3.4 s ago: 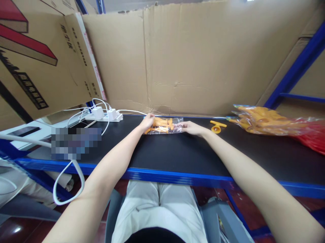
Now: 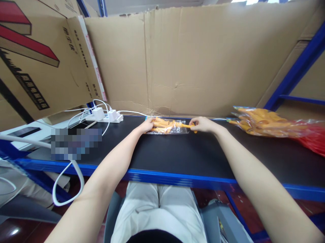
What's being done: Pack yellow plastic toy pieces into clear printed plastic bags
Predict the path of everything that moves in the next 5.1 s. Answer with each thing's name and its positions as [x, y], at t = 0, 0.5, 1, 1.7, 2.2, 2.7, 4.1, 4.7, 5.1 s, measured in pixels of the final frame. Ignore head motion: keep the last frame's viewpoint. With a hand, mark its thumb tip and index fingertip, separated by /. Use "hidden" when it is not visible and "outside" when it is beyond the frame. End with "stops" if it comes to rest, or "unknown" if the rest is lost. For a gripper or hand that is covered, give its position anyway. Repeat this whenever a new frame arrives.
clear plastic bag with colorful printed header: [168, 126] [169, 127] [167, 126] [168, 127] [172, 129] [169, 128] [176, 135] [173, 140] [173, 141]
yellow plastic toy piece: [189, 127] [183, 127] hidden hidden hidden hidden hidden hidden hidden
bunch of yellow toy pieces: [165, 126] [166, 127] [166, 127] [167, 128] [168, 129] [167, 128] [176, 135] [172, 140] [172, 140]
left hand: [154, 125]/[158, 121] [157, 124]/[161, 121] [161, 118]/[160, 118] [164, 118]/[163, 118] [164, 123]/[164, 120] [160, 119]/[162, 119] [161, 122]/[163, 122] [158, 124]/[157, 126] [157, 123]/[157, 123]
right hand: [192, 129]/[190, 128] [185, 130]/[184, 129] [182, 127]/[183, 125] [182, 128]/[182, 127] [179, 132]/[182, 133] [177, 129]/[181, 132] unknown

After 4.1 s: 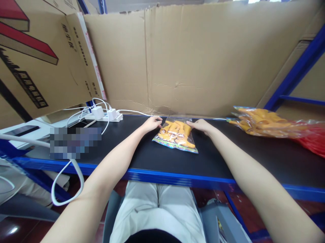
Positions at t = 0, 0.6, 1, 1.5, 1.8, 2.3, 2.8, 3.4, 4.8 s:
clear plastic bag with colorful printed header: [176, 135] [173, 140] [172, 140] [172, 140] [173, 141] [173, 139] [170, 139] [169, 146] hidden
bunch of yellow toy pieces: [176, 134] [172, 140] [171, 140] [171, 140] [172, 139] [172, 138] [170, 138] [170, 143] hidden
left hand: [161, 122]/[163, 121] [158, 123]/[157, 126] [157, 122]/[157, 122] [159, 124]/[159, 123] [157, 125]/[160, 124] [154, 126]/[158, 129] [157, 123]/[160, 124] [164, 121]/[167, 122] [154, 123]/[158, 127]

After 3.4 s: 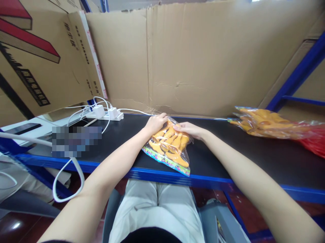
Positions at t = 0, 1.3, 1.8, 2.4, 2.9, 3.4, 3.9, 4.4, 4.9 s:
clear plastic bag with colorful printed header: [169, 145] hidden hidden [267, 112] stops
bunch of yellow toy pieces: [170, 142] hidden hidden hidden [268, 113] stops
left hand: [165, 121]/[168, 121] [154, 123]/[158, 126] [154, 123]/[159, 126] [155, 124]/[159, 127] [158, 125]/[160, 125] [146, 117]/[143, 106] unknown

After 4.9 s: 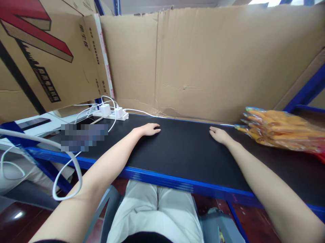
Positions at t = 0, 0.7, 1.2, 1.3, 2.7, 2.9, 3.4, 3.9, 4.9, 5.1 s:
clear plastic bag with colorful printed header: [279, 122] [279, 122] [279, 122] [279, 122] [235, 118] [205, 122] [177, 126] [177, 126] [179, 124] [178, 122]
bunch of yellow toy pieces: [278, 122] [278, 122] [278, 122] [278, 122] [228, 118] [197, 123] [175, 125] [175, 125] [178, 123] [178, 122]
left hand: [160, 131]/[160, 127] [160, 132]/[160, 127] [161, 132]/[160, 127] [160, 132]/[160, 127] [161, 132]/[160, 128] [160, 132]/[160, 128] [161, 132]/[162, 126] [162, 129]/[163, 123] [167, 125]/[167, 127] [171, 126]/[169, 127]
right hand: [210, 131]/[209, 129] [211, 132]/[209, 130] [259, 117]/[250, 116] [267, 118]/[255, 116] [220, 115]/[211, 122] [206, 118]/[200, 126] [195, 128]/[194, 125] [189, 130]/[190, 126] [179, 135]/[177, 123] [183, 129]/[180, 126]

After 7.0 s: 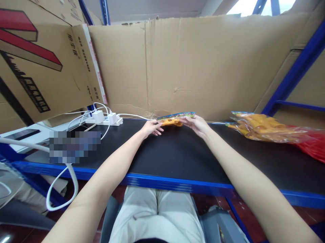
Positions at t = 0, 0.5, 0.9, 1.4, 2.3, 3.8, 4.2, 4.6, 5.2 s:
bunch of yellow toy pieces: [171, 122] [170, 122] [171, 124] [171, 122] [172, 123] [173, 124] [174, 127] [175, 128] [174, 123]
left hand: [164, 122]/[163, 121] [160, 118]/[161, 120] [164, 125]/[164, 124] [163, 120]/[164, 121] [165, 123]/[166, 123] [166, 126]/[165, 129] [165, 128]/[165, 132] [163, 129]/[164, 132] [167, 122]/[168, 119]
right hand: [185, 118]/[184, 117] [184, 118]/[182, 118] [185, 117]/[184, 118] [180, 119]/[180, 120] [181, 119]/[182, 121] [182, 126]/[185, 129] [181, 128]/[185, 132] [183, 130]/[186, 134] [186, 118]/[187, 121]

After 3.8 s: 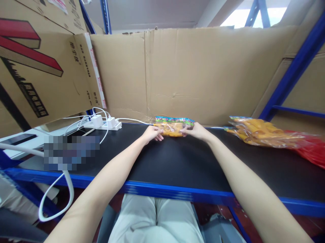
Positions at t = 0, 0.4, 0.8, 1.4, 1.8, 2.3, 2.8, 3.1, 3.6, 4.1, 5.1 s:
clear plastic bag with colorful printed header: [174, 126] [174, 129] [174, 131] [177, 122] [184, 114] [174, 111] [168, 132] [168, 128] [170, 127] [170, 125] [177, 121]
left hand: [165, 131]/[164, 134] [164, 133]/[163, 137] [162, 134]/[163, 137] [165, 127]/[166, 124] [171, 125]/[169, 114] [160, 118]/[162, 111] [154, 125]/[153, 116] [154, 123]/[155, 115] [156, 119]/[153, 114] [155, 118]/[154, 121] [161, 118]/[160, 123]
right hand: [181, 131]/[184, 134] [180, 134]/[184, 138] [182, 136]/[185, 139] [184, 123]/[185, 126] [193, 111]/[191, 112] [194, 112]/[189, 106] [179, 125]/[176, 128] [183, 120]/[183, 121] [185, 118]/[184, 123] [185, 119]/[183, 119] [193, 116]/[194, 122]

